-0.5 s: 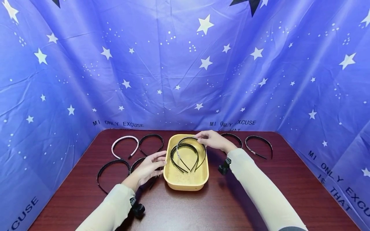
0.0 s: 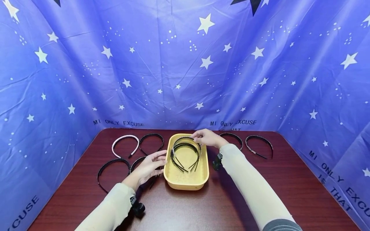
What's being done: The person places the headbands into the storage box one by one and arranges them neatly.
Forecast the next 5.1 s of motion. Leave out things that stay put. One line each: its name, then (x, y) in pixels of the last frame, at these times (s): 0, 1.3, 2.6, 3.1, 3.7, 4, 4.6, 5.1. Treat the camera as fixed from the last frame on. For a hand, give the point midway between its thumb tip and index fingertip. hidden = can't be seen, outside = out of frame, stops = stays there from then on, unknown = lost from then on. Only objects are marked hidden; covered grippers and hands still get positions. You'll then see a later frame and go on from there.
right hand: (195, 139) (194, 142) (195, 141) (201, 138) (223, 135) (232, 135) (245, 139) (244, 141)

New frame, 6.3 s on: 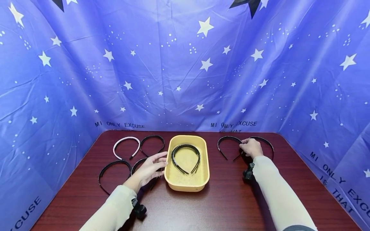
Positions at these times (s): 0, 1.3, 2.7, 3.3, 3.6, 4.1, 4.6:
black toothed headband: (230, 146) (230, 147) (221, 141) (211, 143) (206, 146) (198, 149) (193, 152)
right hand: (244, 145) (244, 141) (234, 135) (224, 137) (219, 138) (212, 141) (206, 143)

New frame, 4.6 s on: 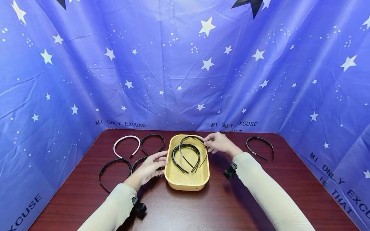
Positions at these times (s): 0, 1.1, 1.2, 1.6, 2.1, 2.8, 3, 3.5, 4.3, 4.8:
black toothed headband: (193, 151) (187, 154) stops
right hand: (207, 143) (200, 145) (200, 145) (200, 146) (199, 147) (199, 145) (199, 145) (200, 144) (218, 139) (241, 140)

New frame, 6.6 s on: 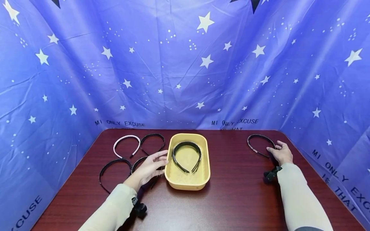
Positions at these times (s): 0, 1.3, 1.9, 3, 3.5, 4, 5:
black headband with pale markings: (261, 145) (260, 148) (260, 149) (259, 151) (261, 153) (258, 150) (246, 146)
right hand: (278, 145) (276, 146) (276, 147) (273, 148) (273, 149) (271, 145) (261, 142)

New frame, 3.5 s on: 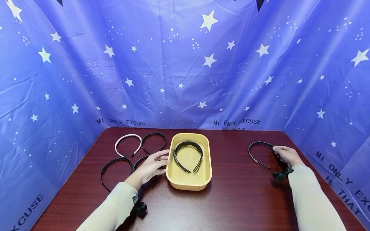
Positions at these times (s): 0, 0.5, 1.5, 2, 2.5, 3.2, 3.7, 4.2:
black headband with pale markings: (264, 154) (261, 151) (249, 147) (241, 147) (233, 144) (220, 143) (211, 145) (201, 147)
right hand: (276, 149) (274, 146) (263, 143) (255, 141) (247, 139) (234, 139) (225, 141) (215, 143)

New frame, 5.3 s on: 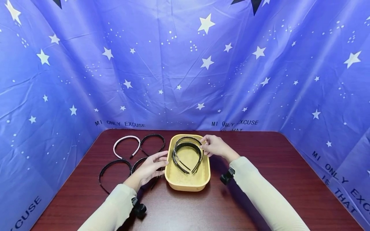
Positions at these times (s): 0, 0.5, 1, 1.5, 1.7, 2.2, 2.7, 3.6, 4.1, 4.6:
right hand: (203, 146) (201, 147) (200, 148) (200, 147) (201, 147) (200, 146) (203, 147) (208, 151) (210, 153) (210, 153)

